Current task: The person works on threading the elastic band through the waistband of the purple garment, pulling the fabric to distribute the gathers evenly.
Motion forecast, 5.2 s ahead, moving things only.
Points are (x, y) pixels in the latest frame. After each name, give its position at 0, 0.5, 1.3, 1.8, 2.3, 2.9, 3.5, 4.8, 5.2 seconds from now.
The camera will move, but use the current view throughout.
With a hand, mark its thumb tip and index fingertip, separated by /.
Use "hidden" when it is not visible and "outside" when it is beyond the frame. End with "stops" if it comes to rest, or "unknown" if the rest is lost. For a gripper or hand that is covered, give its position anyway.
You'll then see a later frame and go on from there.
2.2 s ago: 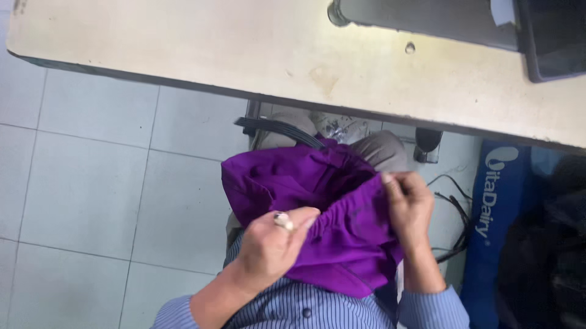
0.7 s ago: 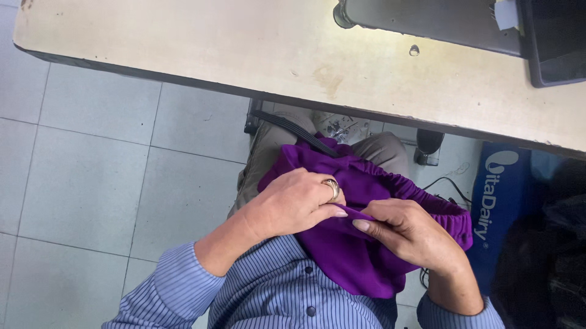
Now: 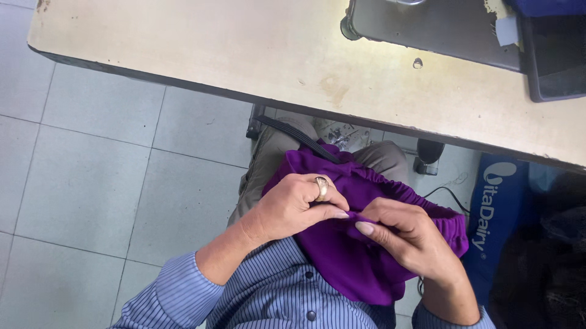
purple garment: (357, 219) (354, 222) (344, 249) (310, 275) (318, 265) (342, 223) (336, 220) (341, 222) (345, 222)
black and white striped elastic band: (295, 133) (283, 132) (246, 286) (234, 296) (230, 287) (257, 264) (236, 250) (225, 244) (227, 239)
left hand: (347, 219)/(349, 214) (350, 245)/(354, 213) (327, 269)/(333, 232) (323, 293)/(323, 286) (336, 294)/(337, 290) (348, 236)/(342, 233) (362, 236)/(362, 230) (364, 243)/(347, 226) (336, 225)/(334, 214)
right hand: (358, 232)/(357, 239) (393, 258)/(389, 262) (413, 257)/(409, 263) (329, 290)/(332, 291) (348, 296)/(345, 294) (382, 226)/(387, 243) (377, 236)/(384, 248) (374, 240)/(363, 236) (390, 240)/(379, 241)

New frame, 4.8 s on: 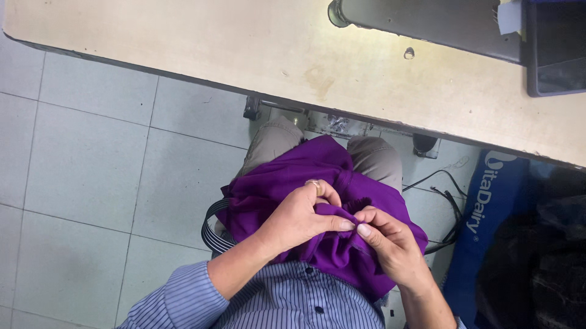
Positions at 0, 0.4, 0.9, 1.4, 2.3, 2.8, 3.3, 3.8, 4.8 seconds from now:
left hand: (350, 235)/(335, 217) (324, 216)/(322, 205) (357, 238)/(354, 225) (347, 206)/(340, 206) (340, 209)/(333, 207) (351, 214)/(344, 214) (351, 229)/(350, 219) (351, 231)/(353, 226) (356, 225)/(353, 221)
right hand: (362, 231)/(352, 226) (378, 233)/(367, 232) (367, 241)/(363, 230) (377, 238)/(376, 243) (379, 248)/(372, 241) (356, 231)/(355, 225) (370, 242)/(371, 243) (371, 252)/(373, 252) (367, 244)/(375, 249)

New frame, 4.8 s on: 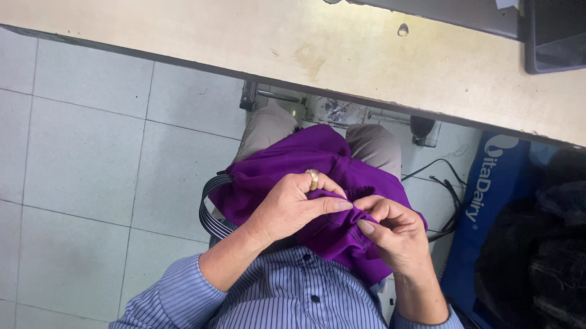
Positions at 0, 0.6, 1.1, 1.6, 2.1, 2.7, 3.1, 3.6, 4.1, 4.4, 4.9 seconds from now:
left hand: (350, 209)/(347, 205) (355, 202)/(354, 202) (353, 202)/(352, 203) (334, 215)/(334, 205) (327, 207)/(327, 213) (328, 209)/(329, 211) (325, 215)/(331, 213) (325, 214)/(329, 216) (326, 212)/(330, 211) (321, 214)/(328, 218) (320, 211)/(325, 212)
right hand: (362, 229)/(370, 233) (366, 238)/(374, 242) (360, 230)/(374, 235) (355, 226)/(366, 233) (347, 223)/(360, 232) (345, 223)/(358, 231) (341, 222)/(350, 229) (342, 224)/(352, 232) (339, 236)/(345, 224) (341, 232)/(351, 202) (344, 231)/(343, 217)

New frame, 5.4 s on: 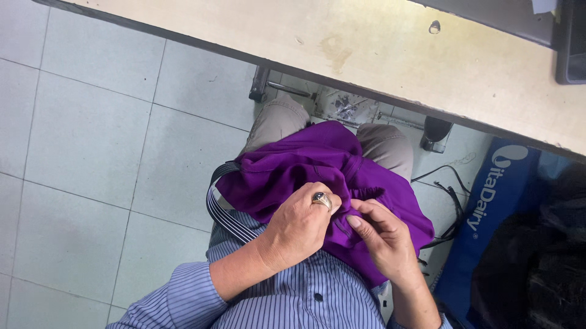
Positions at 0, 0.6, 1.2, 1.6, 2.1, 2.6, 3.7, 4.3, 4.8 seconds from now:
purple garment: (330, 187) (330, 188) (336, 200) (333, 196) (332, 194) (333, 192) stops
black and white striped elastic band: (215, 210) (215, 210) (216, 182) (213, 202) (214, 205) stops
left hand: (334, 210)/(337, 212) (333, 217)/(339, 217) (337, 215)/(346, 209) (339, 212)/(341, 206) (336, 203)/(339, 199) (344, 209)/(347, 203) (338, 205)/(340, 197) (337, 201)/(342, 192) (336, 198)/(339, 197)
right hand: (351, 225)/(348, 209) (350, 225)/(346, 214) (350, 230)/(345, 223) (356, 221)/(363, 197) (349, 225)/(352, 206) (357, 213)/(359, 208) (363, 212)/(372, 216) (359, 213)/(369, 217) (353, 211)/(363, 217)

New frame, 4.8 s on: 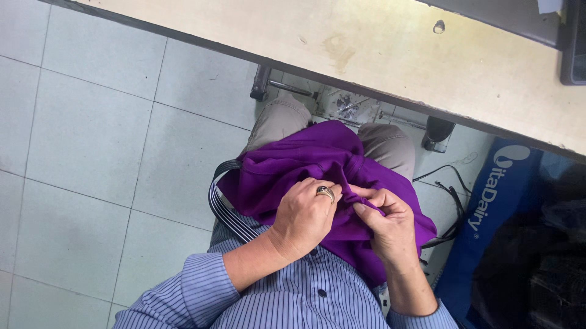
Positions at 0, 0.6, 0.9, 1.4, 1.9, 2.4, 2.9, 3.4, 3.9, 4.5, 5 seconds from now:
left hand: (338, 198)/(340, 197) (334, 198)/(336, 200) (336, 199)/(335, 204) (340, 204)/(339, 211) (338, 200)/(341, 195) (340, 204)/(336, 211) (337, 203)/(336, 204) (331, 196)/(332, 194) (336, 202)/(336, 205) (339, 206)/(339, 208) (339, 203)/(339, 202)
right hand: (355, 211)/(365, 217) (349, 212)/(360, 219) (351, 209)/(361, 219) (357, 209)/(364, 223) (355, 211)/(362, 223) (355, 208)/(362, 220) (347, 212)/(357, 223) (346, 215)/(356, 226) (344, 217)/(358, 220) (352, 211)/(359, 220) (358, 216)/(364, 221)

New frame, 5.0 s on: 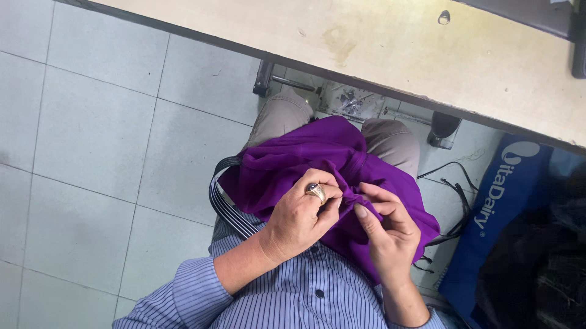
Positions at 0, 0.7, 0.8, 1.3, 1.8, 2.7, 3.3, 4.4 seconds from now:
purple garment: (333, 186) (340, 195) stops
black and white striped elastic band: (218, 203) (218, 185) (216, 187) (218, 191) stops
left hand: (339, 200)/(340, 200) (351, 212)/(355, 207) (352, 213)/(356, 209) (351, 219)/(347, 209) (351, 216)/(354, 207) (352, 220)/(355, 215) (353, 210)/(352, 211) (351, 224)/(353, 204)
right hand: (359, 214)/(365, 218) (367, 228)/(371, 230) (367, 225)/(371, 226) (360, 223)/(372, 230) (367, 224)/(379, 228) (360, 228)/(368, 231) (373, 225)/(377, 230) (371, 223)/(386, 229)

